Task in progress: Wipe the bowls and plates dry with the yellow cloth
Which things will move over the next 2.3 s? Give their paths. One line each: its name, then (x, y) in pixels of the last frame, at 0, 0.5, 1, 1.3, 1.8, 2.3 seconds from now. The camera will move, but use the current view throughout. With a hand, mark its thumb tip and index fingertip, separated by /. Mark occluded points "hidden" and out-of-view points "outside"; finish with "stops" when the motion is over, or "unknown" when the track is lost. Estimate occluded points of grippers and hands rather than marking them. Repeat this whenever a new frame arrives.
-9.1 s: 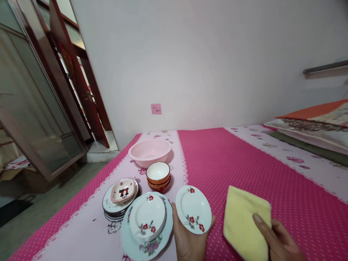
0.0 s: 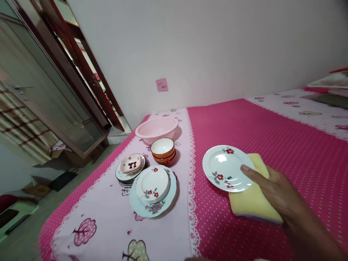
yellow cloth: (254, 194) (255, 194) (252, 195) (258, 201) (227, 199) (251, 214)
small white plate with red flowers: (228, 168) (229, 169) (226, 168) (222, 180) (201, 175) (213, 194)
right hand: (238, 167)/(239, 169) (237, 166)/(237, 169) (236, 164)/(237, 166) (234, 170)/(224, 164) (211, 174)/(202, 163) (228, 193)/(208, 178)

